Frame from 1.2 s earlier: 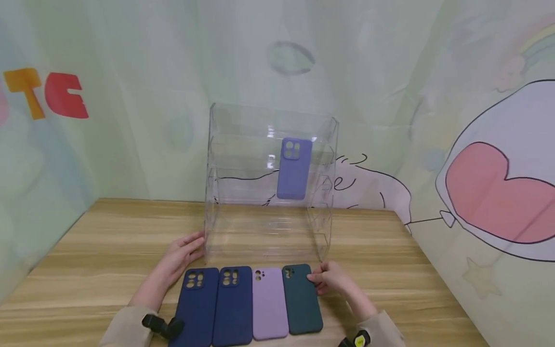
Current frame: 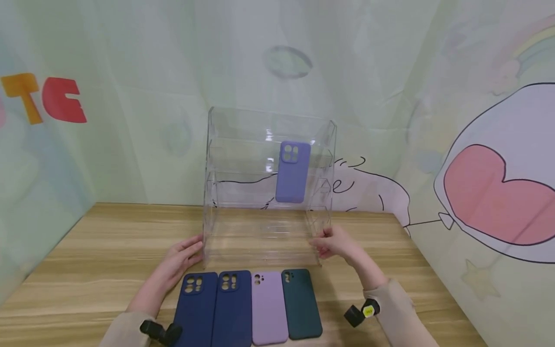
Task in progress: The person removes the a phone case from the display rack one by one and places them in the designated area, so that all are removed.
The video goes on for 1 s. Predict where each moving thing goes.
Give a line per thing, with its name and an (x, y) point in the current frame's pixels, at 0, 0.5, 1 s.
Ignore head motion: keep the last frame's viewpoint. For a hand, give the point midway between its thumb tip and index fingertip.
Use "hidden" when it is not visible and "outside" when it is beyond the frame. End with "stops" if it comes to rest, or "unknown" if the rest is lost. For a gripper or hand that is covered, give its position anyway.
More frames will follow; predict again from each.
right hand: (302, 242) (299, 196) (300, 158)

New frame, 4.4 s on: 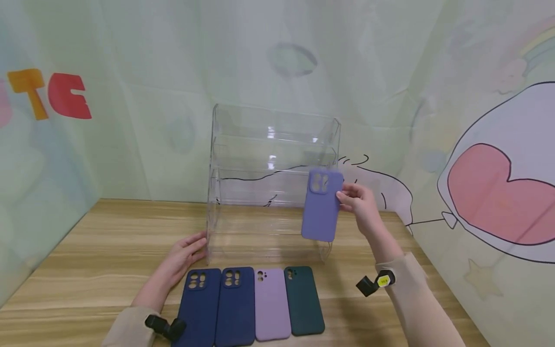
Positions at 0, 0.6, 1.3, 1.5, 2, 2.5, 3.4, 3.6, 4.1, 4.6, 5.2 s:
periwinkle purple phone case: hidden (326, 228) (331, 258) (334, 268) (336, 288) (336, 296) (336, 300) stops

